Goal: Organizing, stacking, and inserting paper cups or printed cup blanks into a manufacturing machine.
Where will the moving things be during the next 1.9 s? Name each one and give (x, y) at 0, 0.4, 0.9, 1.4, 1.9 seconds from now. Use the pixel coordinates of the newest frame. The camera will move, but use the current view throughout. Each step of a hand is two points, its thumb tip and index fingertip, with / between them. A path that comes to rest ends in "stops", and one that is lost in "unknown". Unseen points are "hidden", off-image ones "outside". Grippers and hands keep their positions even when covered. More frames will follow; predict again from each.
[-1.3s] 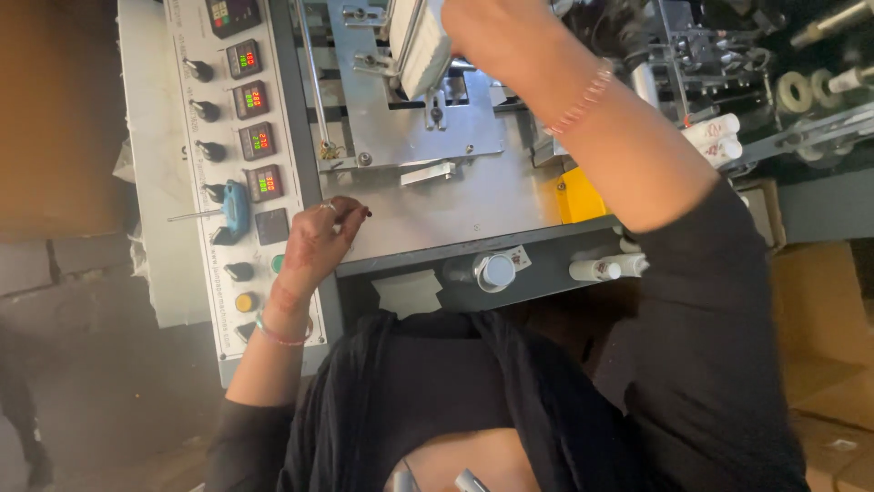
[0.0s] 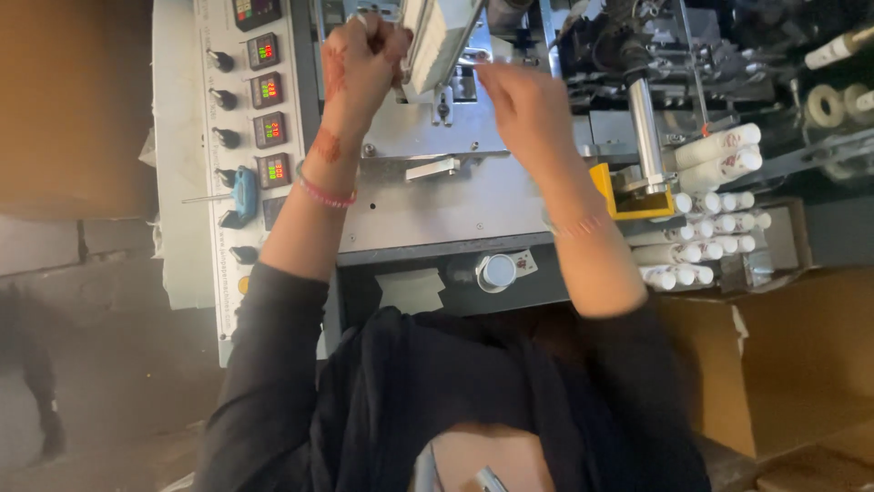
left hand: (403, 33)/(397, 51) (321, 90)/(318, 108) (333, 102)/(331, 116) (359, 97)/(362, 99) (484, 121)/(482, 121)
right hand: (485, 79)/(483, 70) (438, 32)/(457, 30) (444, 25)/(458, 37) (494, 88)/(498, 76) (664, 261)/(670, 245)

